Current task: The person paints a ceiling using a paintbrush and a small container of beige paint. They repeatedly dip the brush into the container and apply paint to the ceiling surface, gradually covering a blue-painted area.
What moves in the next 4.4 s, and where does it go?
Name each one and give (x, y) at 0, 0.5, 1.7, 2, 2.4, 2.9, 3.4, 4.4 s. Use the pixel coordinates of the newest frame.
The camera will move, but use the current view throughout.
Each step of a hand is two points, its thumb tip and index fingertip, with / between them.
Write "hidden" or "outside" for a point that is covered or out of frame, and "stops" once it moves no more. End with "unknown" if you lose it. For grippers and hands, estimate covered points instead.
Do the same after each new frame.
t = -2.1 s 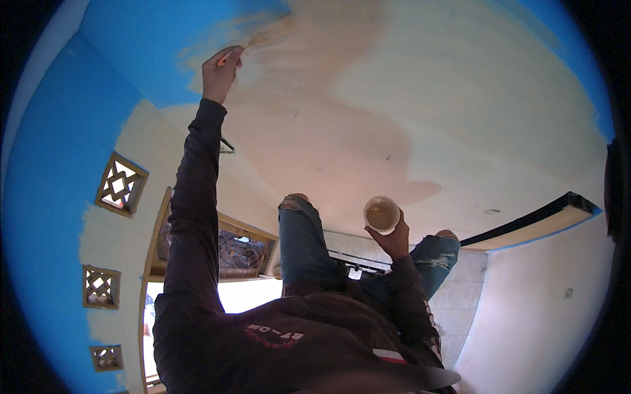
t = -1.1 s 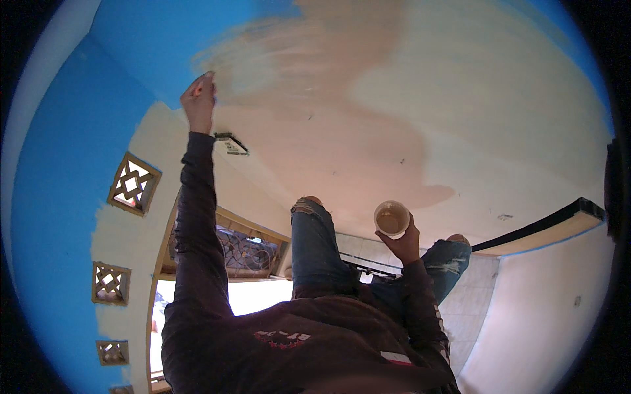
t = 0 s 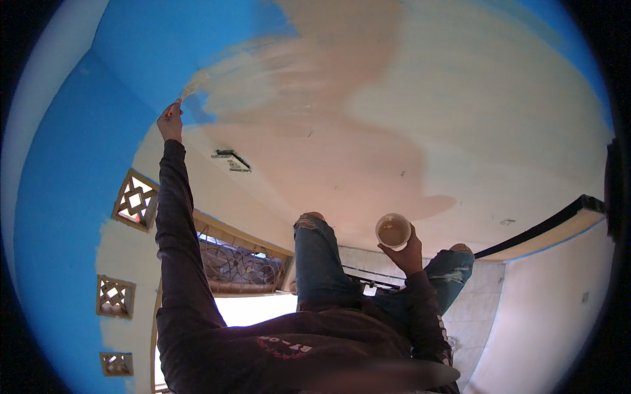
paintbrush: (188, 91) (218, 86) (190, 89) (191, 99) (264, 71) (251, 54) (195, 80) (264, 51)
left hand: (179, 100)/(181, 102) (214, 88)/(218, 87) (183, 96)/(185, 98) (188, 105)/(190, 104) (248, 81)/(252, 82) (239, 62)/(241, 62) (188, 86)/(190, 88) (245, 74)/(257, 53)

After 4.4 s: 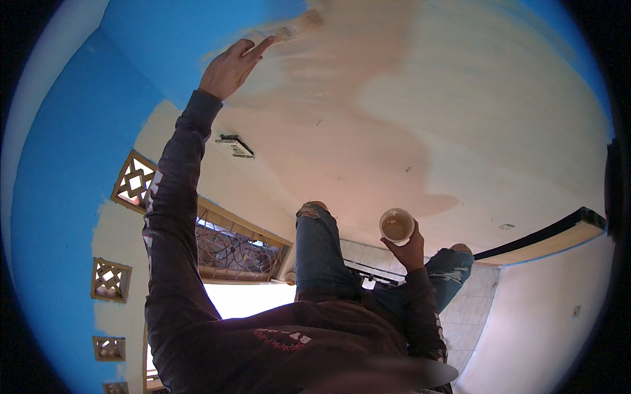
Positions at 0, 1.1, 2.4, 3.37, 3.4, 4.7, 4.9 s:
paintbrush: (279, 36) (165, 69) (209, 59) (295, 62) (296, 60) (216, 87) (224, 81)
left hand: (258, 59)/(272, 38) (158, 90)/(158, 74) (198, 73)/(204, 56) (283, 74)/(288, 60) (286, 73)/(291, 60) (219, 105)/(211, 96) (231, 95)/(223, 89)

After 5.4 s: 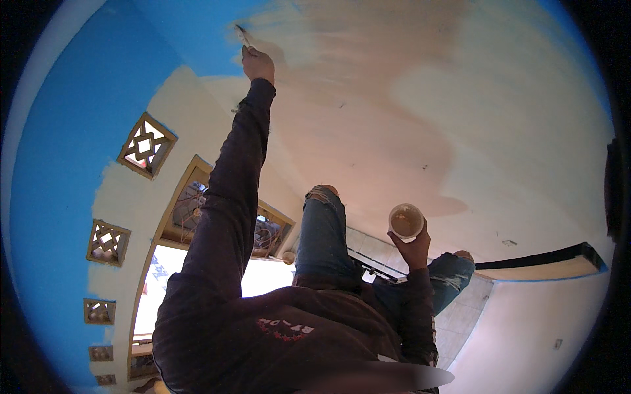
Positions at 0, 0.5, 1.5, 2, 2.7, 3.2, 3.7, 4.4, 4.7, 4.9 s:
paintbrush: (246, 41) (278, 33) (235, 41) (200, 55) (310, 22) (355, 28) (286, 19) (214, 40) (203, 49) (230, 38)
left hand: (253, 47)/(249, 47) (281, 41)/(284, 43) (227, 45)/(231, 47) (200, 59)/(199, 64) (316, 33)/(307, 46) (344, 38)/(340, 38) (271, 25)/(274, 24) (204, 48)/(204, 51) (203, 54)/(200, 61) (229, 42)/(226, 50)

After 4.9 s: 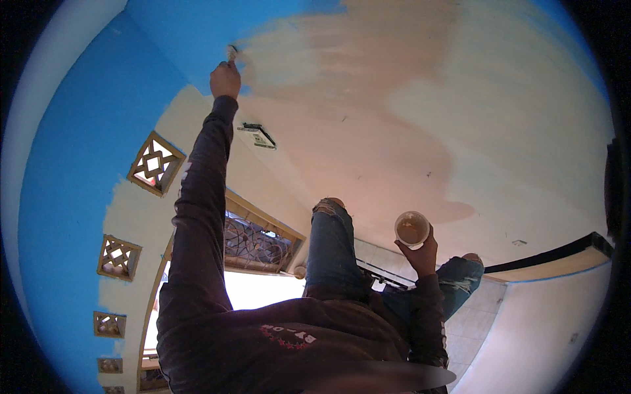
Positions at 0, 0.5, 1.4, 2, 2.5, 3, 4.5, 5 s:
paintbrush: (232, 57) (238, 62) (238, 67) (219, 71) (241, 81) (222, 100) (259, 82) (242, 75)
left hand: (231, 61)/(228, 69) (229, 73)/(229, 71) (239, 71)/(236, 79) (210, 79)/(216, 83) (236, 91)/(245, 99) (222, 105)/(223, 110) (258, 95)/(255, 95) (246, 81)/(242, 86)

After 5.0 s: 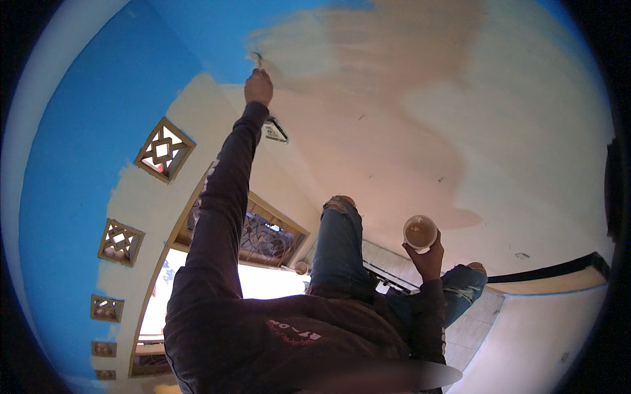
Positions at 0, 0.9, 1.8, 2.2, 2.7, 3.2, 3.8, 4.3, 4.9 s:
paintbrush: (259, 65) (273, 68) (388, 206) (386, 208) (385, 209) (385, 211) (385, 209) (379, 202) (381, 191)
left hand: (263, 72)/(258, 77) (275, 77)/(272, 82) (375, 214)/(377, 216) (374, 214)/(376, 218) (375, 215)/(376, 218) (374, 216)/(376, 219) (375, 218)/(376, 223) (370, 213)/(374, 217) (366, 203)/(370, 202)

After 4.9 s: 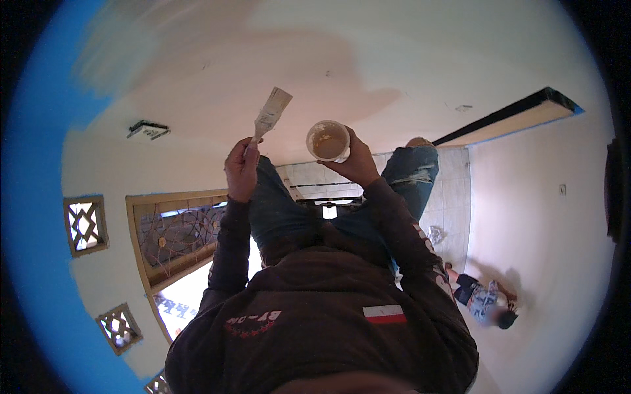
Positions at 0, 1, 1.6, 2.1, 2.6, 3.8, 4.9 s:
paintbrush: (263, 123) (281, 127) (115, 56) (89, 21) (68, 56) (75, 60) (97, 23)
left hand: (254, 144)/(260, 140) (264, 135)/(262, 134) (112, 81)/(116, 73) (79, 37)/(82, 36) (62, 71)/(65, 77) (77, 67)/(82, 73) (88, 40)/(93, 36)

